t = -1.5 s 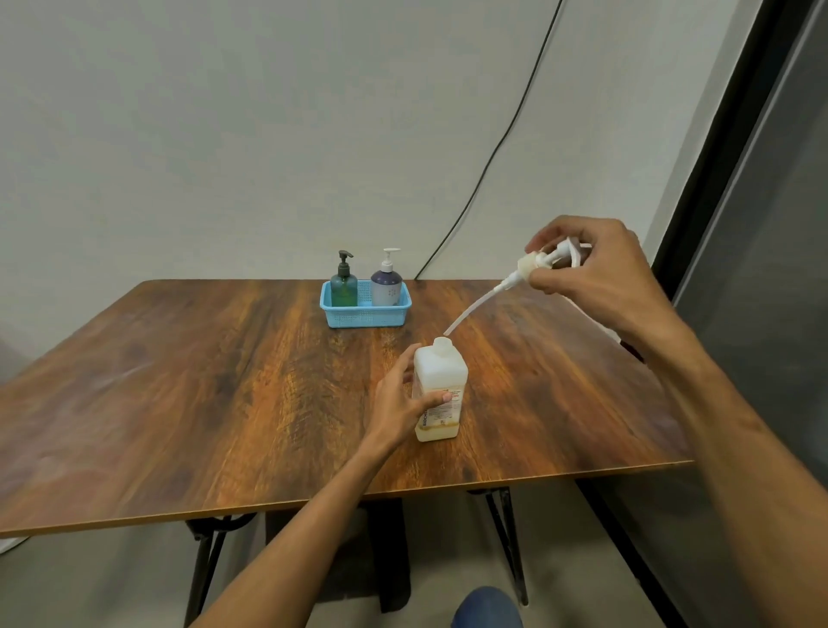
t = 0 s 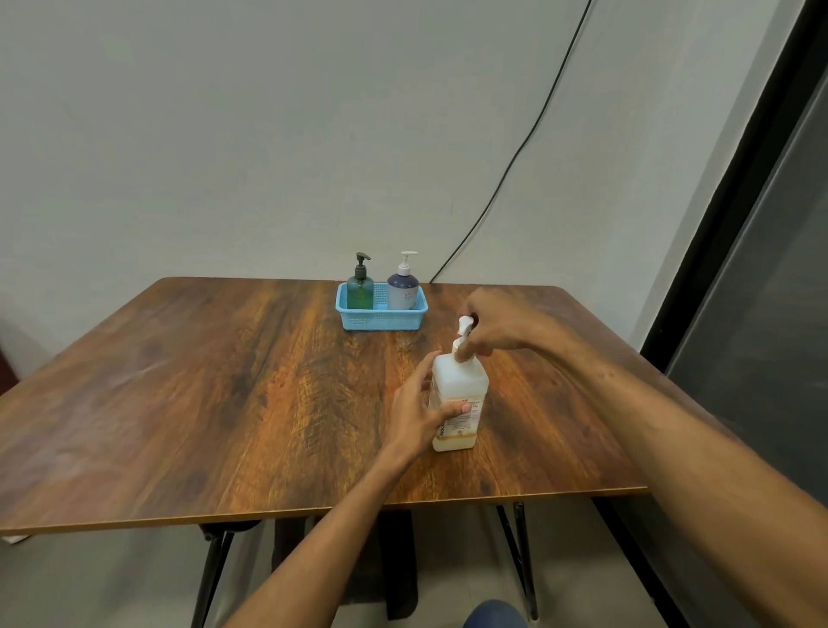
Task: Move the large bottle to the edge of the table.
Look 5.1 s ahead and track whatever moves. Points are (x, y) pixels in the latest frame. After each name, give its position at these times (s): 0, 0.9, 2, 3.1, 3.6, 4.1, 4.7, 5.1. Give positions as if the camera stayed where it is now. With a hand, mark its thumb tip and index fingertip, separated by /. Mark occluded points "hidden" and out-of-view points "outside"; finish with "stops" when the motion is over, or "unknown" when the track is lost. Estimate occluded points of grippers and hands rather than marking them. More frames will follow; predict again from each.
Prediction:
right hand: (455, 355)/(463, 342) (461, 356)/(457, 337) (448, 360)/(467, 347) (457, 361)/(455, 336) (452, 362)/(456, 337) (445, 359)/(461, 340) (444, 359)/(460, 336) (438, 358)/(457, 338)

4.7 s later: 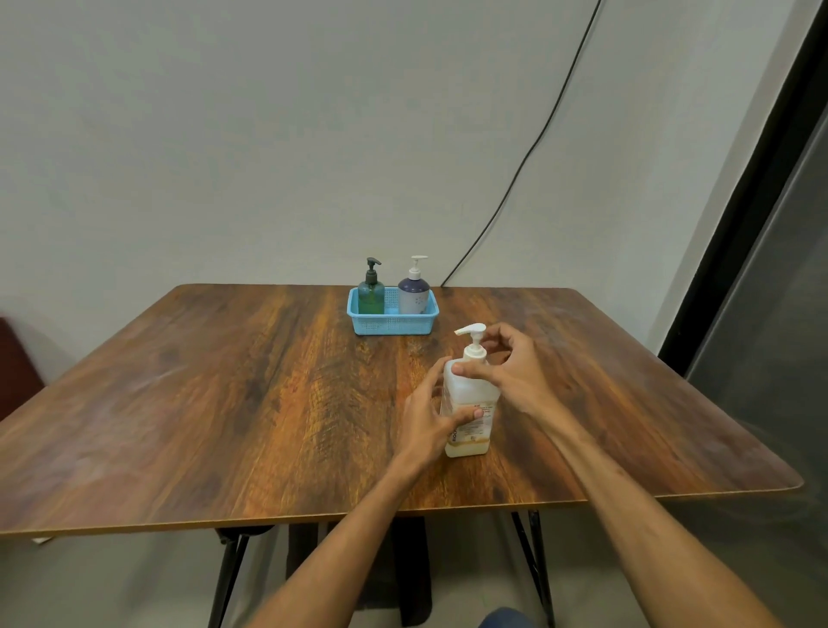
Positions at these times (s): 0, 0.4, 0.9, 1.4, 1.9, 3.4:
large white plastic bottle: (470, 408) (469, 408) (469, 408) (470, 407) (469, 407) (551, 244)
white pump head with tube: (475, 339) (474, 338) (477, 339) (478, 340) (478, 340) (552, 221)
left hand: (481, 406)/(448, 356) (481, 407)/(451, 357) (481, 406)/(449, 358) (481, 408)/(449, 358) (479, 410)/(449, 355) (551, 261)/(538, 241)
right hand: (455, 365)/(472, 342) (450, 364)/(468, 343) (459, 366)/(468, 339) (458, 369)/(466, 346) (463, 386)/(483, 340) (560, 244)/(559, 221)

